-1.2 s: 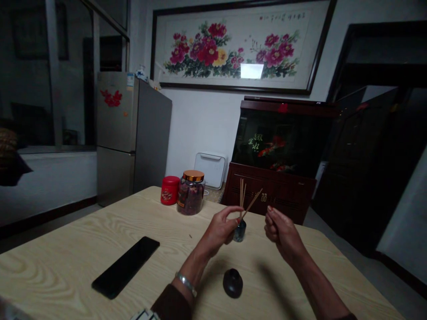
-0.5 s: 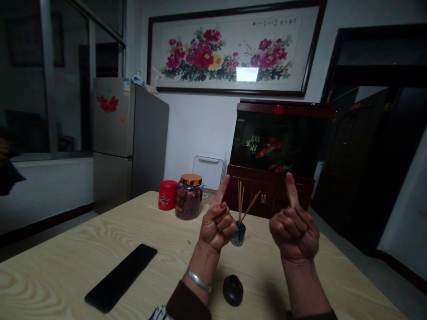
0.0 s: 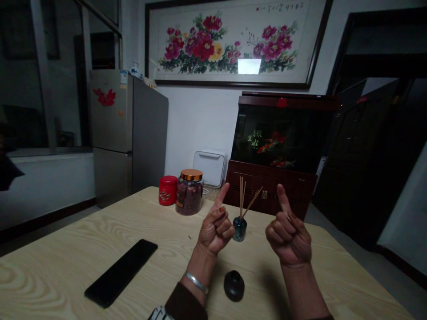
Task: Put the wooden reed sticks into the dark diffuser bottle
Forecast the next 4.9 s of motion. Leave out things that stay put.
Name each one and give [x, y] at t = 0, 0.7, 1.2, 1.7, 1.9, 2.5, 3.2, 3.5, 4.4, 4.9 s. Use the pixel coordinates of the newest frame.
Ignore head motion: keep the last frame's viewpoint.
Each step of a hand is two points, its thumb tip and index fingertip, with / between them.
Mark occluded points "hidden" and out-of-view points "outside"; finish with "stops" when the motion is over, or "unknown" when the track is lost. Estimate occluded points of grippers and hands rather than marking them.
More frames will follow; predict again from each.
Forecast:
dark glass diffuser bottle: [240, 229] [236, 234] [232, 241] stops
round dark bottle cap: [234, 285] [234, 285] [234, 285] [234, 285] [232, 282] [236, 222] [235, 228] stops
bunch of wooden reed sticks: [245, 197] [246, 201] [265, 186] [261, 258] [271, 267] stops
left hand: [225, 212]/[227, 188] [231, 250]/[226, 229] [237, 254]/[231, 230] stops
right hand: [287, 211]/[277, 188] [232, 229]/[236, 221] [256, 195]/[254, 201] [258, 273]/[259, 265] [239, 299]/[227, 268] [234, 225]/[240, 219] [235, 238]/[239, 213] [241, 235]/[244, 213] [249, 224]/[251, 210] [234, 234]/[232, 221]

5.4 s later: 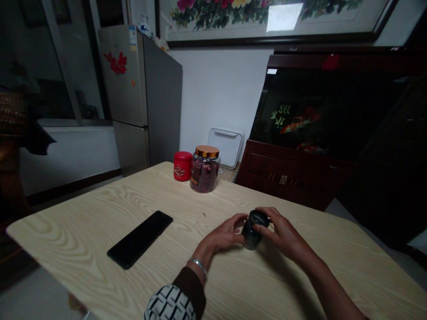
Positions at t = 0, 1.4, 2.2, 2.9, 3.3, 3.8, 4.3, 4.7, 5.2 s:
dark glass diffuser bottle: [252, 236] [268, 263] [261, 260] [255, 252] [255, 250] [254, 249] [250, 240] [250, 233] [250, 233]
round dark bottle cap: [259, 219] [272, 240] [265, 236] [261, 234] [261, 231] [263, 230] [277, 217] [258, 263] [255, 266]
bunch of wooden reed sticks: [315, 273] [315, 273] [315, 273] [315, 273] [315, 273] [315, 273] [315, 273] [315, 273] [300, 257]
left hand: [248, 242]/[250, 217] [245, 147]/[245, 179] [255, 242]/[254, 222] [264, 265]/[265, 240] [263, 262]/[264, 239] [262, 261]/[262, 237] [259, 252]/[255, 223] [256, 242]/[251, 221] [255, 242]/[251, 221]
right hand: [257, 225]/[254, 212] [360, 159]/[338, 196] [260, 228]/[263, 224] [259, 242]/[258, 219] [261, 243]/[256, 218] [264, 242]/[253, 224] [276, 224]/[274, 205] [255, 274]/[264, 264] [295, 253]/[292, 254]

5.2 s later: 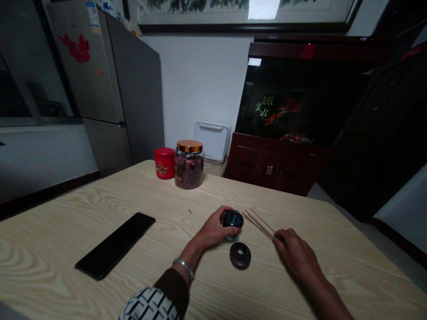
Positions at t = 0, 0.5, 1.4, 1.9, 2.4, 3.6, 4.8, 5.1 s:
wooden reed stick: hidden hidden [288, 207] [270, 178] [251, 182] [242, 184] stops
wooden reed stick: hidden hidden hidden hidden hidden [270, 230] [280, 184] [266, 186]
right hand: [277, 237]/[275, 239] [275, 237]/[275, 241] [289, 215]/[290, 216] [268, 184]/[275, 181] [248, 192]/[254, 185] [275, 228]/[274, 229] [276, 185]/[279, 183] [261, 191]/[262, 189]

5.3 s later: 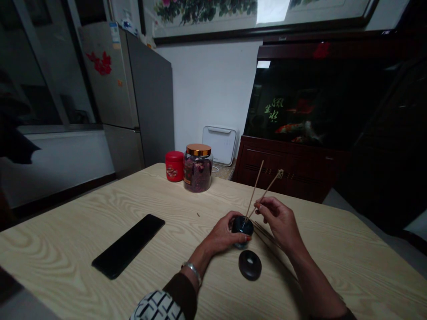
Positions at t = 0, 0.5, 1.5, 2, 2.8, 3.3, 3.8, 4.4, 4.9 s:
wooden reed stick: hidden hidden [280, 241] [294, 201] [277, 196] [260, 196] [265, 198] stops
wooden reed stick: hidden hidden hidden hidden hidden hidden hidden [281, 247] [290, 237]
right hand: [258, 204]/[258, 205] [268, 218]/[267, 221] [280, 240]/[278, 240] [297, 195]/[299, 194] [276, 196]/[278, 195] [256, 204]/[257, 204] [285, 240]/[284, 241] [284, 247]/[278, 243] [283, 231]/[284, 232]

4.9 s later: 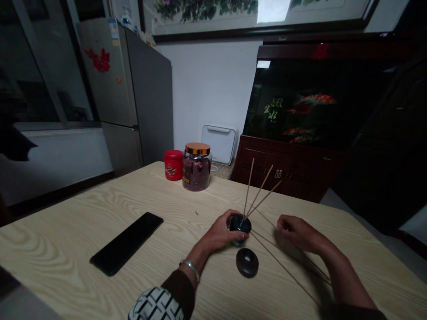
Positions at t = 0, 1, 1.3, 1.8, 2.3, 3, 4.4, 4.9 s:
wooden reed stick: [287, 235] [272, 190] [258, 193] stops
wooden reed stick: hidden hidden hidden [286, 252] [279, 247] [295, 193] [260, 195] [258, 191]
wooden reed stick: [283, 265] [283, 265] [283, 265] [283, 265] [283, 265] [283, 265] [283, 265] [276, 257]
right hand: [281, 230]/[281, 231] [268, 198]/[268, 196] [253, 204]/[253, 205] [282, 240]/[278, 241] [277, 241]/[275, 241] [291, 195]/[292, 194] [254, 215]/[253, 216] [276, 254]/[270, 252]

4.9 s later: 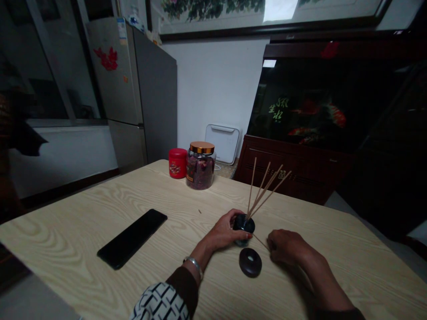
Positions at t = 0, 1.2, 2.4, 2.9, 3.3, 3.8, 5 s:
dark glass diffuser bottle: [244, 228] [244, 228] [242, 228] [250, 222] [254, 214] stops
wooden reed stick: [252, 188] [252, 188] [252, 188] [254, 182] [260, 177] stops
wooden reed stick: [260, 188] [260, 188] [260, 188] [265, 182] [267, 178] stops
wooden reed stick: [270, 195] [270, 195] [270, 195] [271, 191] [275, 185] stops
wooden reed stick: [266, 190] [266, 190] [266, 190] [267, 183] [272, 179] stops
wooden reed stick: [264, 192] [264, 192] [264, 192] [268, 182] [271, 179] stops
wooden reed stick: [280, 259] [293, 189] [265, 192] [272, 188] [275, 185] stops
left hand: [251, 239]/[246, 216] [251, 239]/[246, 217] [250, 243]/[246, 216] [251, 244]/[244, 212] [246, 228]/[244, 216] [252, 203]/[252, 172] [250, 207]/[250, 191]
right hand: [280, 255]/[274, 253] [288, 193]/[290, 191] [246, 226]/[252, 212] [249, 221]/[252, 210] [258, 214]/[264, 206] [305, 199]/[299, 167] [282, 202]/[279, 198]

